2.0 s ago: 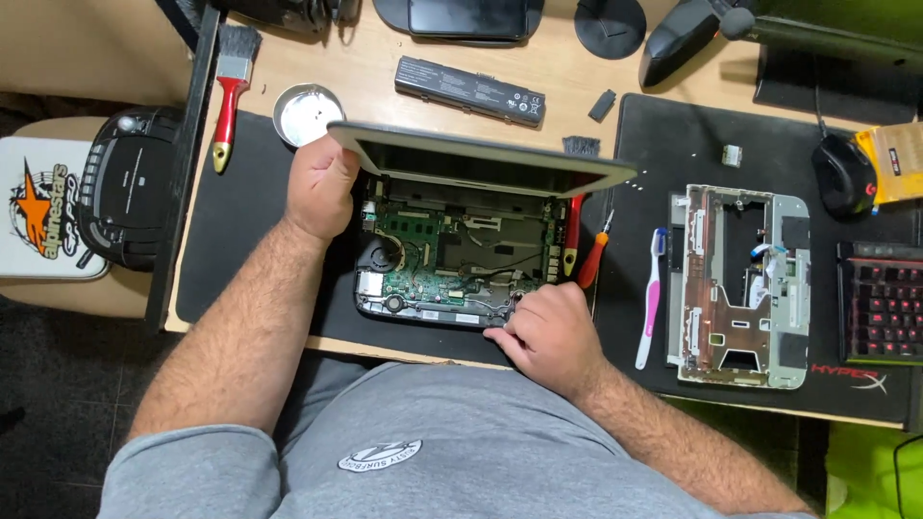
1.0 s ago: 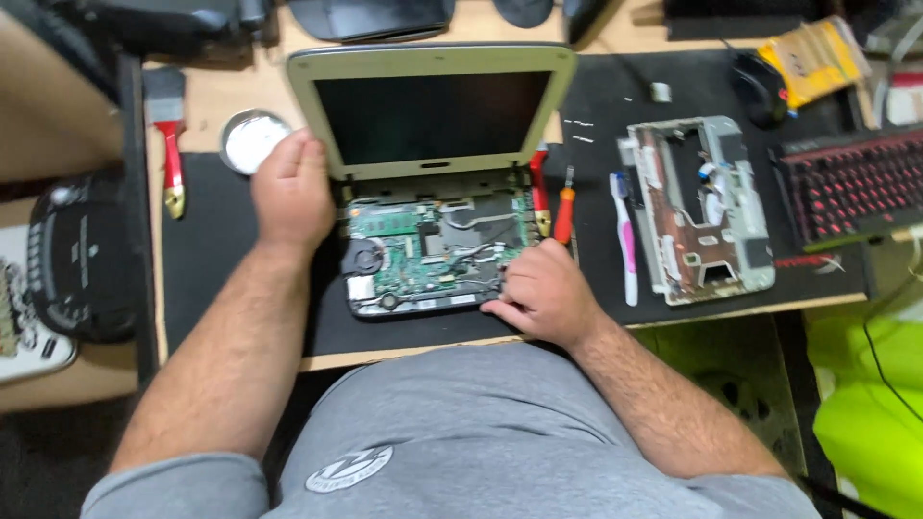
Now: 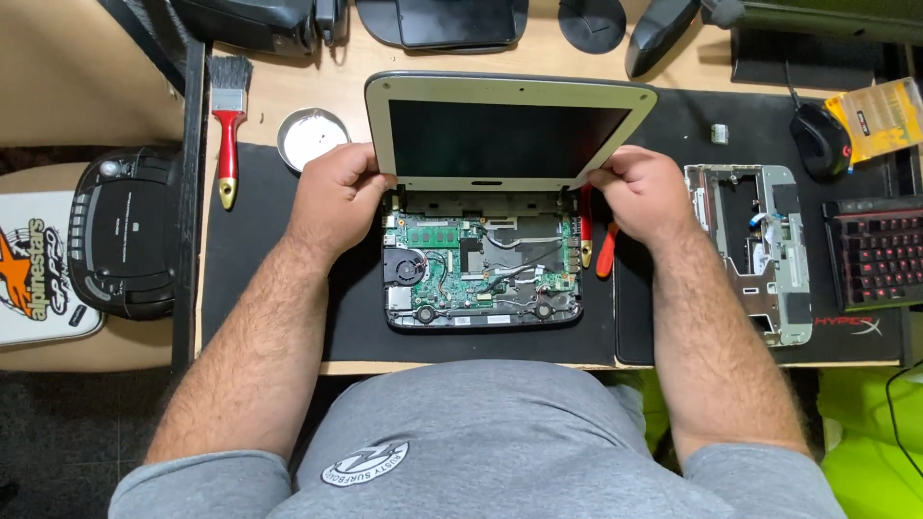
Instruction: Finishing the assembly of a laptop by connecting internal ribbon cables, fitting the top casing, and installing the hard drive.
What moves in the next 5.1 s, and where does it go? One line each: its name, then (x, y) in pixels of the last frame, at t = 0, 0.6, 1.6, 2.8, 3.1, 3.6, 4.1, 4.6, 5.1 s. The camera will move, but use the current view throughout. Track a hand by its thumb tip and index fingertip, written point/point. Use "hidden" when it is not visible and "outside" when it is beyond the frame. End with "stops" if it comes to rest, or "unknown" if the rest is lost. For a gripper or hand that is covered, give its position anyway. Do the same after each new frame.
laptop top casing with touchpad: (750, 252) (750, 252) (750, 252) (750, 252) (750, 252) (750, 250) (776, 247) (692, 336) (552, 311)
left hand: (386, 175)/(394, 170) (382, 160)/(400, 161) (393, 183)/(394, 168) (371, 128)/(358, 94) (341, 235)/(341, 225) (375, 258)/(374, 259) (380, 263)/(379, 265) (486, 318)/(489, 227) (424, 324)/(420, 326)
right hand: (593, 176)/(588, 175) (623, 137)/(608, 145) (574, 193)/(587, 173) (696, 181)/(713, 155) (767, 312)/(769, 314) (717, 303)/(770, 273) (772, 303)/(835, 283) (784, 401)/(742, 335) (785, 340)/(606, 307)

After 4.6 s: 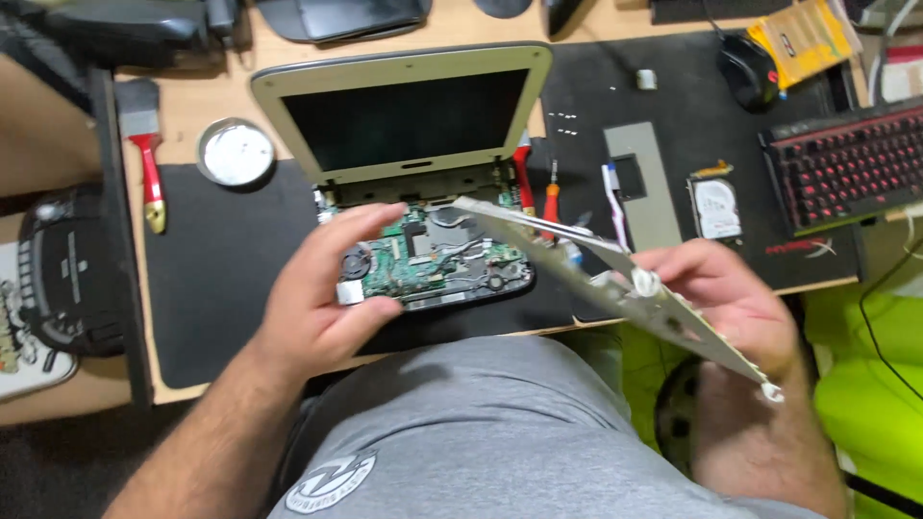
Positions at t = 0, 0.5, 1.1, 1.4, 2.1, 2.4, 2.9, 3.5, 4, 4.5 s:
laptop top casing with touchpad: (613, 285) (467, 285) (455, 270) (438, 264) (419, 231) (422, 240) (431, 268) (432, 257) (453, 257) (426, 287)
left hand: (399, 301)/(392, 212) (358, 317)/(356, 320) (351, 339)/(340, 299) (365, 357)/(319, 287) (353, 319)/(336, 270) (357, 327)/(342, 278) (364, 360)/(355, 301) (370, 344)/(357, 289) (388, 352)/(369, 291) (362, 381)/(335, 324)
right hand: (698, 334)/(658, 277) (681, 275)/(521, 271) (548, 284)/(575, 230) (512, 313)/(556, 211) (501, 291)/(546, 186) (496, 309)/(530, 194) (509, 341)/(520, 228) (516, 332)/(523, 220) (534, 344)/(538, 263) (576, 260)/(555, 205)

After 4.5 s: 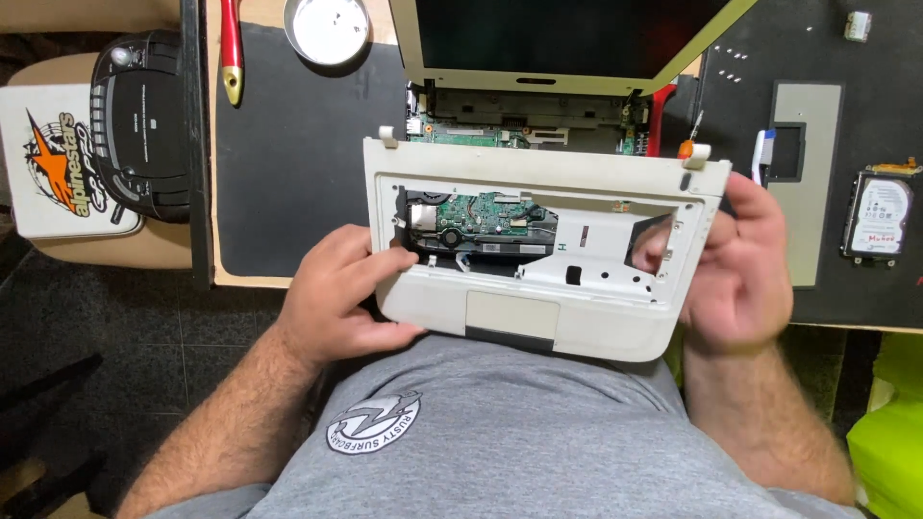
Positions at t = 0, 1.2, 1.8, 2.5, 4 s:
laptop top casing with touchpad: (534, 245) (539, 249) (539, 228) (537, 209) (521, 188)
left hand: (427, 322)/(410, 255) (438, 327)/(425, 265) (441, 311)/(428, 247) (449, 302)/(441, 236) (436, 269)/(428, 204)
right hand: (712, 249)/(715, 176) (549, 214)/(582, 196) (592, 188)/(593, 184) (633, 208)/(650, 157) (615, 183)/(632, 133)

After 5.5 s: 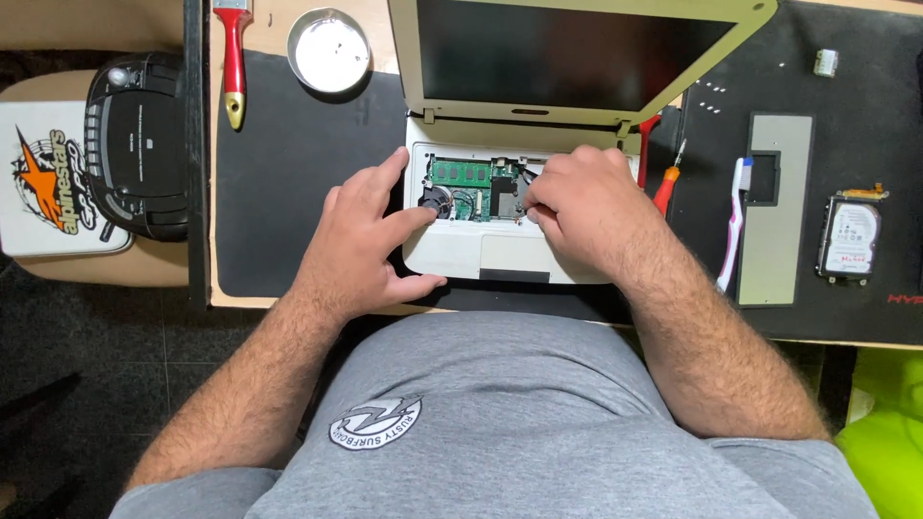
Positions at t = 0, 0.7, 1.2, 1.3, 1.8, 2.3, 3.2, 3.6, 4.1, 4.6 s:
left hand: (442, 275)/(429, 214) (441, 277)/(431, 216) (440, 273)/(424, 213) (441, 273)/(423, 214) (428, 166)/(417, 127) (433, 157)/(418, 127) (428, 140)/(413, 127) (438, 146)/(445, 132) (444, 134)/(468, 126) (431, 140)/(454, 129)
right hand: (531, 205)/(536, 209) (523, 194)/(532, 204) (552, 199)/(559, 199) (549, 199)/(557, 198) (549, 205)/(558, 202) (610, 188)/(613, 166) (613, 180)/(628, 141) (620, 152)/(613, 151) (615, 155)/(606, 135) (614, 150)/(606, 143)

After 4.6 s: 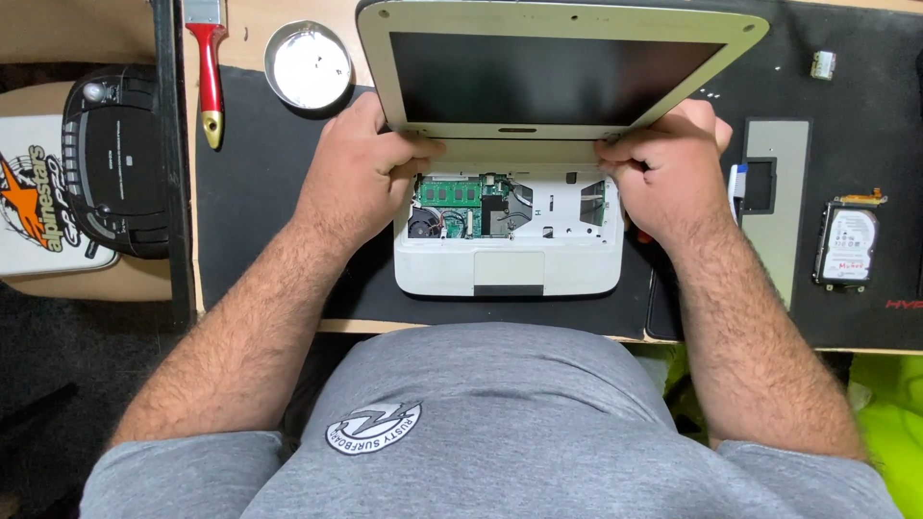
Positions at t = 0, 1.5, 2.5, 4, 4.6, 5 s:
laptop top casing with touchpad: (511, 215) (513, 218) (518, 211) (523, 197) (519, 204) (515, 209)
left hand: (417, 157)/(440, 145) (410, 259)/(398, 215) (420, 297)/(427, 278) (412, 229)/(395, 222) (447, 275)/(447, 269) (439, 284)/(438, 281)
right hand: (606, 160)/(597, 154) (591, 298)/(610, 238) (605, 282)/(609, 266) (634, 231)/(648, 238) (591, 268)/(594, 260) (586, 286)/(589, 280)

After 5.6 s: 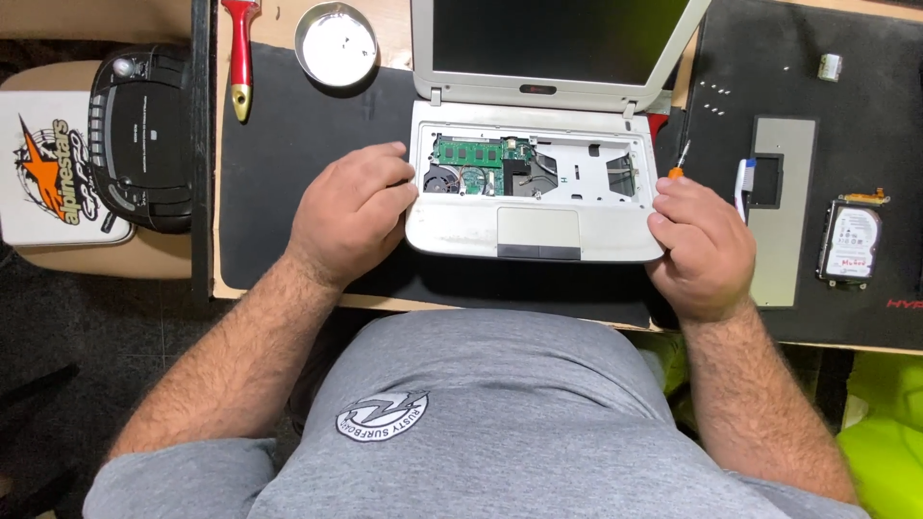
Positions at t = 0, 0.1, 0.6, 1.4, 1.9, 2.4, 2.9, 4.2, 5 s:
small white laptop: (537, 120) (538, 119) (538, 112) (532, 129) (537, 121) (533, 135) (526, 143) (533, 139) (533, 139)
laptop top casing with touchpad: (535, 179) (536, 178) (537, 170) (525, 192) (530, 176) (523, 196) (515, 203) stops
left hand: (422, 187)/(411, 188) (420, 181)/(408, 185) (416, 177)/(413, 127) (412, 157)/(412, 152) (423, 208)/(419, 203) (445, 253)/(444, 256) (447, 269)/(437, 265) (444, 271)/(440, 259) (448, 271)/(441, 258)
right hand: (642, 216)/(650, 220) (638, 218)/(648, 221) (636, 186)/(654, 166) (617, 199)/(629, 191) (634, 228)/(642, 227) (589, 264)/(596, 270) (535, 210)/(536, 204) (566, 247)/(568, 245) (828, 237)/(891, 210)

